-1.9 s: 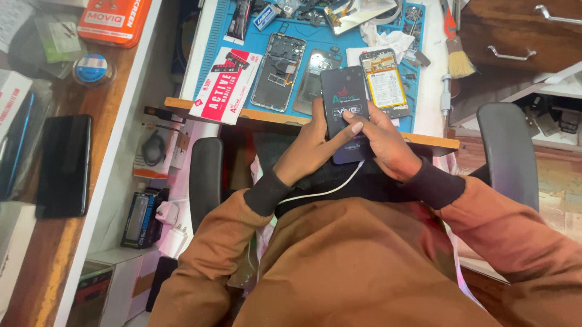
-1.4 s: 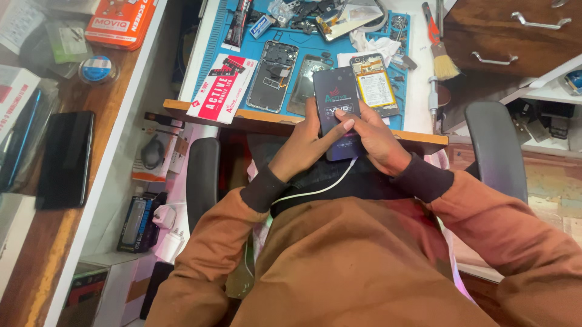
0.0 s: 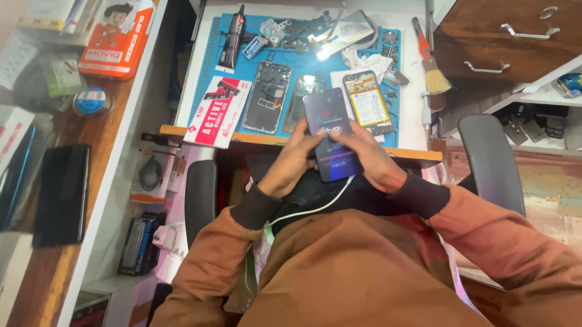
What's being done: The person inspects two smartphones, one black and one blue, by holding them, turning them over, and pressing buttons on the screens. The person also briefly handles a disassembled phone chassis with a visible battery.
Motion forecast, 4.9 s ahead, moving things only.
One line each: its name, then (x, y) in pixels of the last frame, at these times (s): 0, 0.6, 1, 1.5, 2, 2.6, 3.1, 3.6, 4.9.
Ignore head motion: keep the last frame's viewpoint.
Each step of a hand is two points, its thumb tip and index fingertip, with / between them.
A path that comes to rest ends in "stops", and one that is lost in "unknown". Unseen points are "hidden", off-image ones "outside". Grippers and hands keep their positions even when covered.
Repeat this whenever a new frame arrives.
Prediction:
left hand: (322, 132)/(323, 116) (313, 122)/(316, 110) (313, 121)/(314, 110) (305, 117)/(308, 109) (323, 129)/(319, 110) (319, 126)/(319, 110) (321, 127)/(319, 108) (318, 125)/(319, 110) (323, 129)/(320, 110)
right hand: (336, 131)/(325, 122) (329, 132)/(321, 118) (338, 123)/(323, 117) (336, 121)/(322, 116) (339, 119)/(322, 118) (332, 127)/(320, 121) (331, 130)/(320, 123) stops

